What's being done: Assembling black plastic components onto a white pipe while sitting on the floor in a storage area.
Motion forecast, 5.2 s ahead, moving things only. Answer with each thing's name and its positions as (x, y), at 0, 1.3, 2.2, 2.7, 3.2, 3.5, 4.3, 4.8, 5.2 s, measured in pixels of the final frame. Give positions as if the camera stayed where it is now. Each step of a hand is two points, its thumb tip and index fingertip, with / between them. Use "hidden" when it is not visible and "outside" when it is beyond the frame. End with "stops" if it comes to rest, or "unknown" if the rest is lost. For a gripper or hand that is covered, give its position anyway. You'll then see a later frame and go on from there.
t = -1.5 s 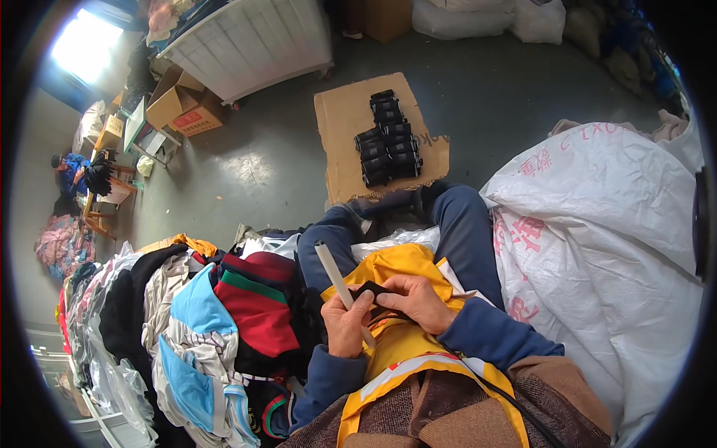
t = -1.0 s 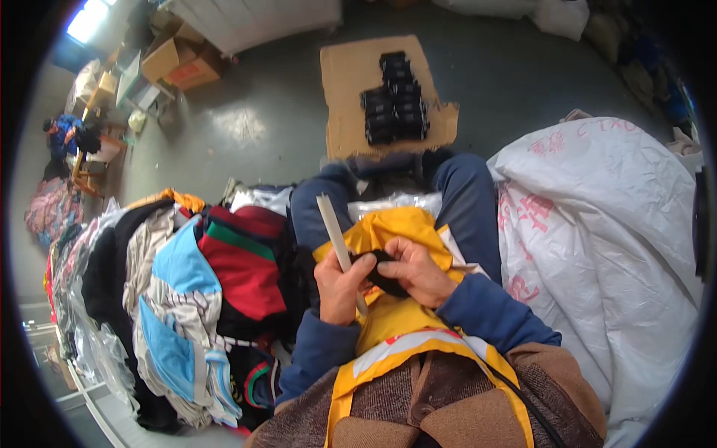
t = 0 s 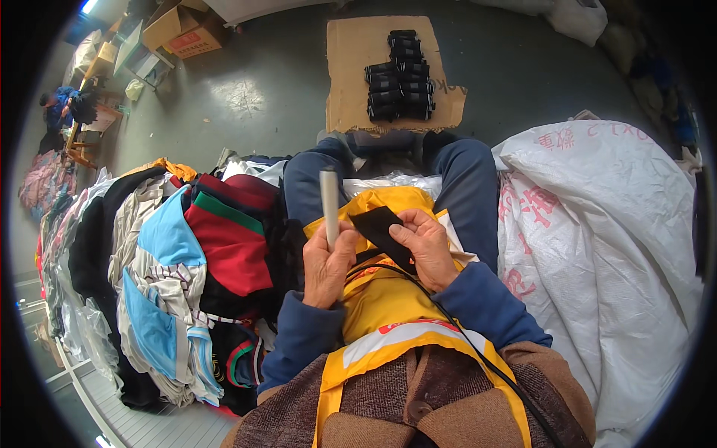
white plastic pipe: (332, 224) (372, 252) (362, 216) (352, 226) (350, 227) (348, 229) (353, 223) (353, 224) (358, 210)
black fabric cuff: (383, 233) (400, 246) (393, 226) (393, 231) (386, 234) (389, 233) (393, 235) (394, 232) (398, 212)
left hand: (355, 231)/(350, 230) (382, 257)/(379, 252) (373, 226)/(365, 224) (382, 232)/(376, 222) (374, 235)/(373, 220) (375, 240)/(375, 218) (380, 233)/(372, 211) (379, 218)/(381, 215) (383, 209)/(379, 201)
right hand: (392, 226)/(392, 219) (407, 218)/(407, 198) (401, 219)/(403, 211) (406, 220)/(405, 211) (405, 236)/(402, 223) (408, 229)/(406, 219) (411, 231)/(410, 228) (405, 236)/(404, 238) (411, 202)/(405, 194)

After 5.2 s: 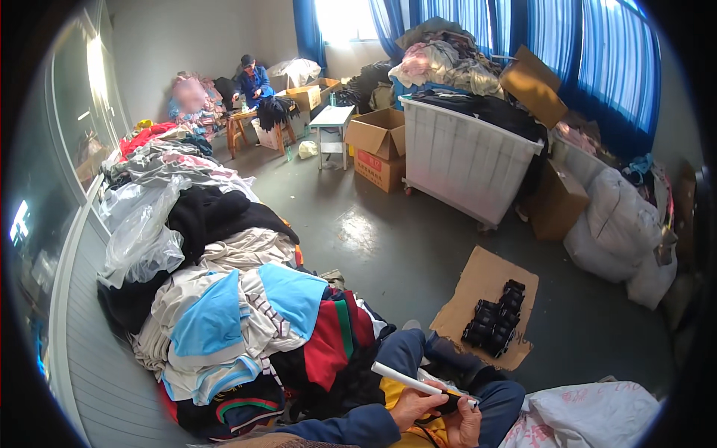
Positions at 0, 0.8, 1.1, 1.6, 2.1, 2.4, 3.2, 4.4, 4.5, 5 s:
right hand: (461, 400)/(458, 395) (468, 392)/(465, 384) (461, 399)/(465, 389) (459, 394)/(460, 392) (471, 396)/(476, 393) (472, 394)/(469, 394) (467, 395)/(466, 393) (454, 397)/(466, 379) (458, 398)/(467, 382) (451, 404)/(458, 394)

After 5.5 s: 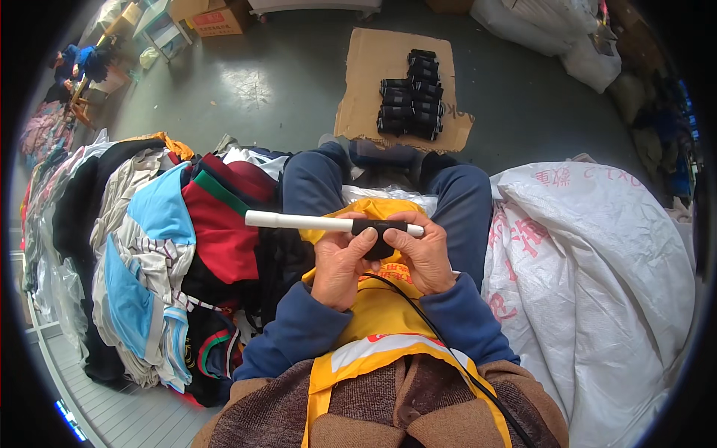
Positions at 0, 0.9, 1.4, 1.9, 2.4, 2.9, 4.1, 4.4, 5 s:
white plastic pipe: (335, 224) (342, 234) (341, 237) (353, 276) (350, 233) (355, 234) (356, 228) (354, 233) (382, 223)
black fabric cuff: (379, 235) (385, 242) (386, 240) (418, 266) (409, 245) (408, 245) (406, 247) (397, 247) (434, 245)
left hand: (369, 230)/(363, 216) (381, 240)/(379, 226) (375, 241)/(366, 222) (394, 267)/(391, 244) (379, 245)/(382, 234) (385, 245)/(381, 223) (391, 250)/(396, 237) (382, 242)/(386, 229) (428, 257)/(429, 242)
right hand: (388, 234)/(387, 220) (392, 237)/(401, 219) (403, 233)/(398, 219) (435, 256)/(430, 235) (421, 240)/(422, 221) (418, 240)/(424, 223) (417, 250)/(430, 224) (402, 257)/(413, 222) (439, 260)/(464, 228)

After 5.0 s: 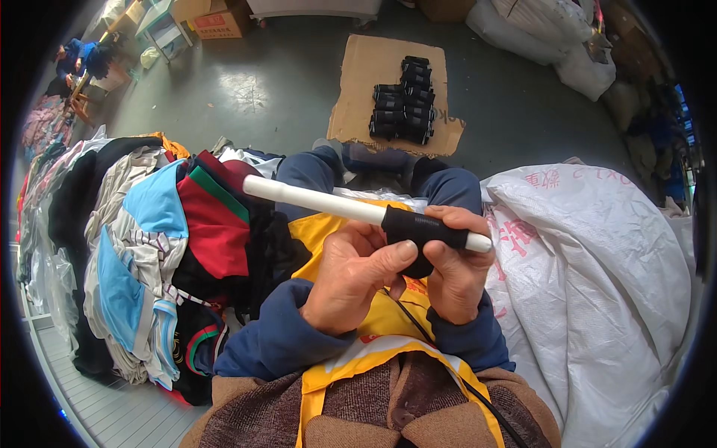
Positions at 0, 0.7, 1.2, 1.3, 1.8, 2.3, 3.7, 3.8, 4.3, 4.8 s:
white plastic pipe: (369, 213) (356, 226) (338, 224) (342, 228) (333, 227) (339, 224) (326, 223) (327, 222) (330, 222) (338, 218)
black fabric cuff: (420, 235) (401, 241) (384, 236) (389, 238) (381, 242) (380, 245) (363, 238) (365, 238) (368, 241) (381, 235)
left hand: (413, 245)/(415, 233) (394, 234)/(396, 227) (372, 226)/(365, 213) (379, 229)/(370, 215) (367, 229)/(358, 223) (364, 230)/(358, 219) (347, 217)/(342, 213) (346, 218)/(343, 215) (351, 221)/(344, 216) (368, 238)/(367, 227)
right hand: (425, 251)/(449, 218) (410, 241)/(421, 218) (433, 233)/(416, 205) (407, 232)/(400, 217) (424, 237)/(436, 228) (393, 253)/(414, 243) (380, 252)/(392, 237) (384, 251)/(399, 241) (380, 244)/(380, 219) (391, 241)/(400, 224)

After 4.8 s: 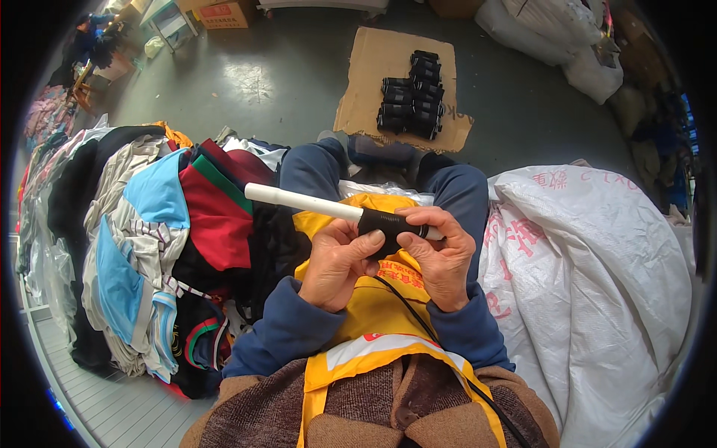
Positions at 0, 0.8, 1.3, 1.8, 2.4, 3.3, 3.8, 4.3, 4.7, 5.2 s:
white plastic pipe: (345, 212) (341, 217) (349, 205) (352, 210) (339, 219) (348, 226) (350, 225) (348, 226) (351, 224) (352, 216)
left hand: (376, 234)/(375, 222) (371, 227)/(370, 212) (383, 235)/(383, 223) (380, 233)/(378, 222) (374, 234)/(372, 220) (364, 225)/(359, 214) (384, 246)/(383, 232) (375, 237)/(369, 223) (387, 249)/(382, 234) (382, 247)/(380, 233)
right hand: (400, 237)/(409, 219) (431, 227)/(422, 193) (397, 242)/(397, 220) (392, 246)/(402, 223) (414, 229)/(404, 211) (395, 255)/(399, 233) (396, 257)/(405, 238) (394, 259)/(398, 228) (396, 254)/(401, 228) (402, 254)/(407, 226)

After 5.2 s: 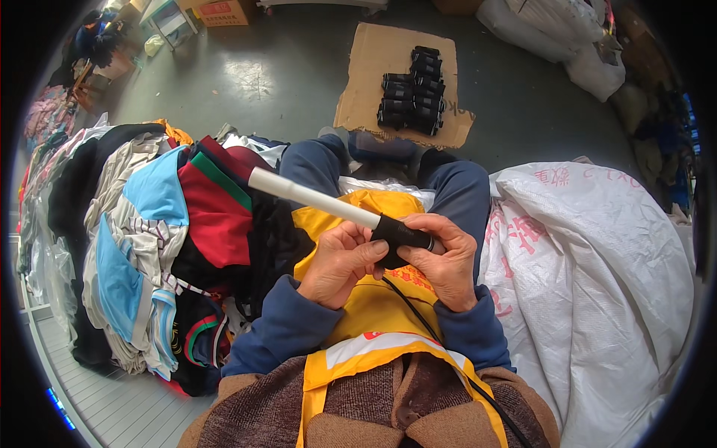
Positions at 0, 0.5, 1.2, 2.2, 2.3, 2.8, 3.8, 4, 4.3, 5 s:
black fabric cuff: (398, 239) (395, 242) (407, 243) (398, 246) (399, 245) (398, 244) (398, 248) (393, 249) (391, 252) (401, 251)
left hand: (381, 244)/(380, 229) (379, 236)/(379, 223) (386, 248)/(389, 236) (392, 244)/(385, 221) (393, 246)/(387, 221) (390, 244)/(385, 221) (396, 256)/(390, 230) (395, 247)/(389, 228) (375, 225)/(383, 225) (391, 250)/(393, 245)
right hand: (402, 251)/(407, 222) (401, 253)/(402, 222) (408, 252)/(406, 226) (399, 254)/(401, 229) (400, 253)/(401, 228) (407, 243)/(408, 220) (399, 259)/(396, 233) (396, 255)/(390, 241) (397, 252)/(391, 240) (401, 255)/(402, 232)

